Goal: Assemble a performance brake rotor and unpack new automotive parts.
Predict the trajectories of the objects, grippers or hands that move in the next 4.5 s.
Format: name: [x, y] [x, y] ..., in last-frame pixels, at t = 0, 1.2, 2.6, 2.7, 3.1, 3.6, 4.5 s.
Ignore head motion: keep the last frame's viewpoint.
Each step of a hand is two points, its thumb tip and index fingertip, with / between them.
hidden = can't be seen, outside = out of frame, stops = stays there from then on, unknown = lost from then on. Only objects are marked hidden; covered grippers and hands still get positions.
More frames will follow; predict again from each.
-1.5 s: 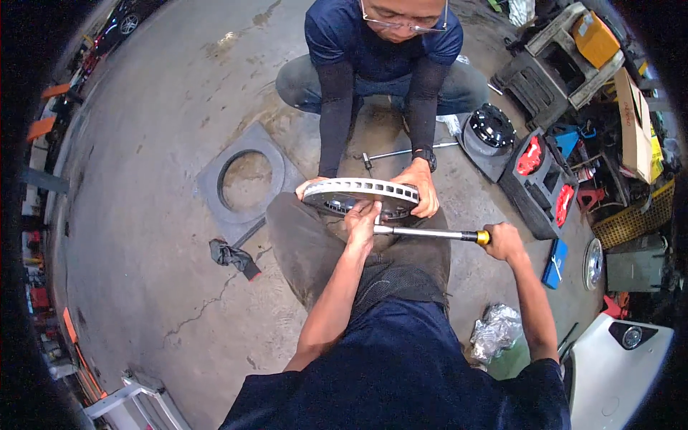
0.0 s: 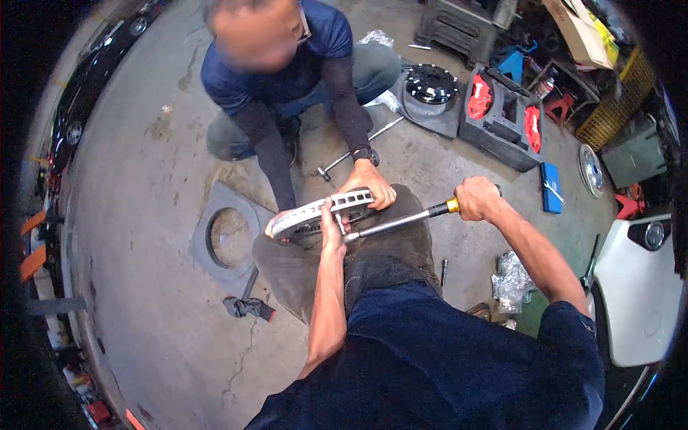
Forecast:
vented silver brake rotor with black hub: [320, 216] [342, 208] [328, 206] [326, 212] [339, 215] [398, 193] [622, 127]
torque wrench with yellow and black handle: [414, 218] [473, 197] [419, 107] stops
left hand: [326, 198]/[340, 203] [326, 221]/[301, 205] [314, 232]/[316, 205] [311, 235]/[309, 209] [324, 216]/[317, 225] [383, 194]/[368, 216] [609, 128]/[593, 140]
right hand: [470, 208]/[471, 204] [485, 242]/[491, 242] [411, 243]/[421, 236] [397, 260]/[402, 256] [316, 213]/[325, 227] [381, 209]/[381, 221] [623, 132]/[620, 141]

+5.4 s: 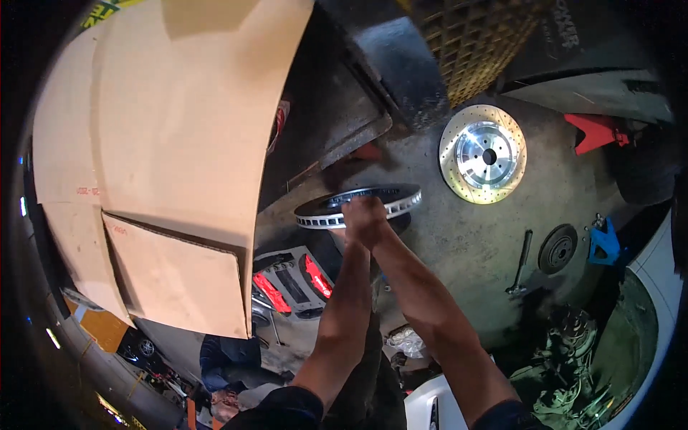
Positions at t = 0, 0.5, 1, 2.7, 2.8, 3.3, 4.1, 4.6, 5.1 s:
vented silver brake rotor with black hub: [358, 205] [351, 173] [352, 173] [334, 183] stops
long plastic-wrapped metal bracket: [250, 313] [250, 313] [250, 313] [250, 313] [250, 313] [252, 303] [298, 396] outside hidden
long loose sheet of clear plastic wrap: [217, 269] [217, 269] [217, 269] [217, 269] [217, 269] [220, 282] [267, 372] [312, 422] hidden
left hand: [318, 209]/[341, 189] [305, 181]/[331, 171] [311, 175]/[331, 172] [272, 342]/[270, 339] [259, 324]/[256, 322] [247, 299]/[246, 298] [254, 364]/[255, 364] [261, 425]/[257, 412] unknown
right hand: [336, 228]/[351, 213] [359, 231]/[364, 212] [418, 309]/[427, 298] [360, 369]/[367, 359] [345, 366]/[351, 359] [328, 371]/[331, 364] [295, 390]/[293, 387] outside outside

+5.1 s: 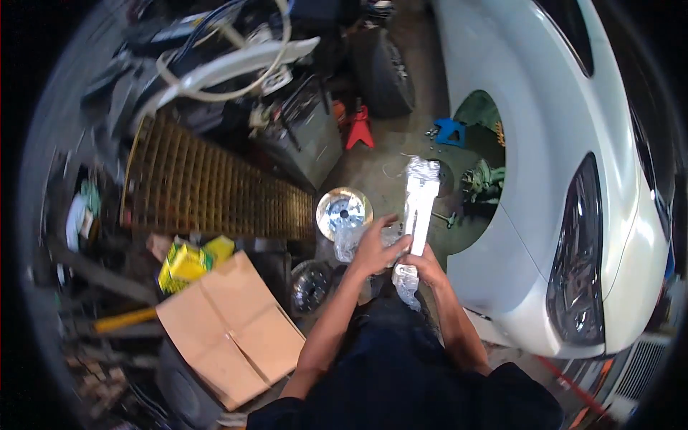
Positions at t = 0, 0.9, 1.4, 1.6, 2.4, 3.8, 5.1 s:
long plastic-wrapped metal bracket: [417, 224] [372, 247] [359, 254] [417, 244] [429, 226] [416, 200] [442, 199]
long loose sheet of clear plastic wrap: [355, 242] [292, 200] [354, 328] [359, 320] [346, 330] [344, 318] [344, 318]
left hand: [406, 239]/[391, 220] [326, 194]/[321, 193] [375, 106]/[368, 112] [421, 99]/[411, 107] [438, 227]/[435, 233] [434, 183]/[440, 192] [449, 192]/[452, 210]
right hand: [403, 259]/[400, 244] [414, 310]/[413, 313] [360, 260]/[359, 272] [398, 238]/[398, 251] [406, 288]/[405, 292] [408, 213]/[423, 214] [433, 212]/[444, 216]

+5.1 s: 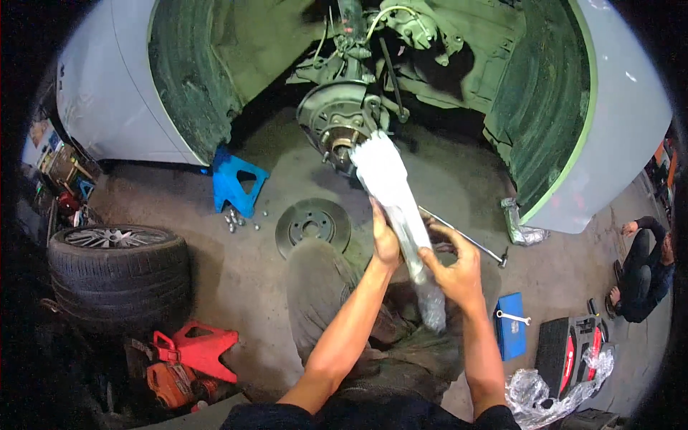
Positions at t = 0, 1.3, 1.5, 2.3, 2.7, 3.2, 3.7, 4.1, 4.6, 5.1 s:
long plastic-wrapped metal bracket: [402, 220] [465, 302] [461, 302] [463, 310] [460, 305] [459, 307] [469, 300] [457, 297] [452, 295] [450, 304]
left hand: [366, 200]/[415, 201] [469, 273]/[451, 266] [463, 283]/[449, 288] [447, 270]/[443, 271] [460, 270]/[455, 265] [427, 251]/[422, 256] [426, 235]/[425, 238] [460, 290]/[450, 275] [455, 295]/[440, 275] [445, 305]/[444, 292]
right hand: [421, 252]/[436, 224] [485, 304]/[452, 312] [470, 311]/[446, 310] [465, 303]/[456, 295] [462, 315]/[450, 310] [458, 312]/[455, 300] [476, 286]/[463, 303] [470, 285]/[471, 293] [474, 335]/[480, 334] [510, 306]/[509, 309]

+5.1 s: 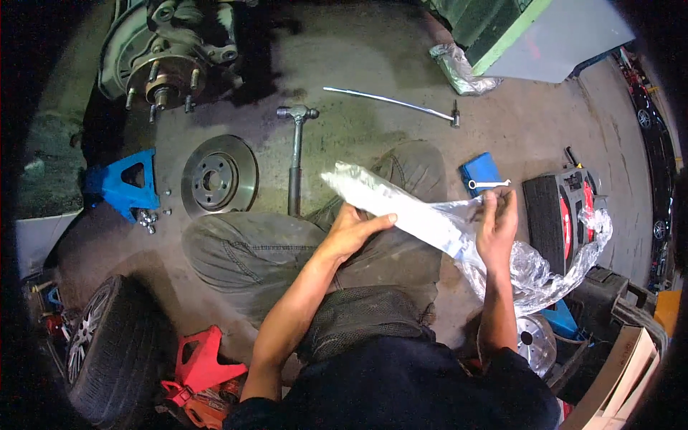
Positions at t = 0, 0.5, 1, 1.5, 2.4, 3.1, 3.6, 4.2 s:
long plastic-wrapped metal bracket: [403, 211] [436, 209] [396, 221] [408, 223] [402, 225] [404, 221] [399, 233] [410, 241]
left hand: [396, 215]/[391, 193] [416, 225]/[408, 208] [322, 220]/[324, 207] [340, 201]/[337, 198] [349, 243]/[339, 223] [343, 227]/[341, 220] [301, 194]/[294, 196] [373, 235]/[363, 221]
right hand: [489, 194]/[488, 196] [476, 184]/[479, 185] [478, 178]/[485, 178] [437, 236]/[450, 206] [388, 223]/[397, 208] [389, 213]/[397, 202] [391, 233]/[401, 220] [409, 219]/[411, 216]

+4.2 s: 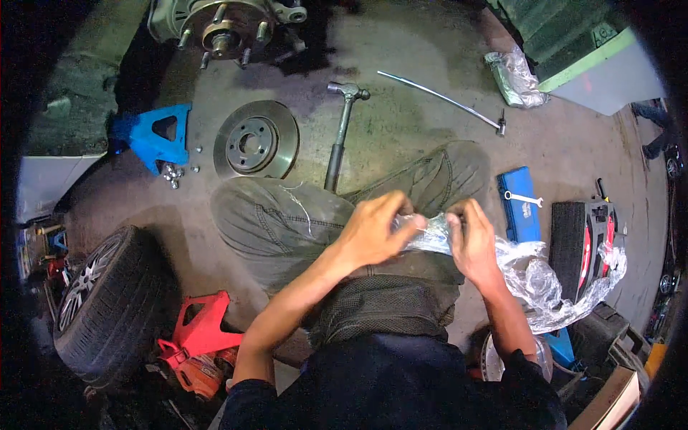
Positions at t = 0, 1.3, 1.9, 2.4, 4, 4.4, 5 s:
long plastic-wrapped metal bracket: [451, 238] [454, 204] [456, 207] [454, 212] [439, 219] [441, 219] [440, 225]
left hand: [416, 225]/[408, 209] [444, 228]/[456, 212] [454, 233]/[460, 200] [456, 209]/[454, 202] [427, 253]/[430, 241] [430, 246]/[432, 233] [421, 249]/[424, 245]
right hand: [454, 215]/[455, 213] [470, 204]/[473, 204] [471, 195]/[460, 203] [469, 195]/[468, 211] [451, 203]/[448, 209] [457, 210]/[458, 206] [449, 265]/[455, 243]

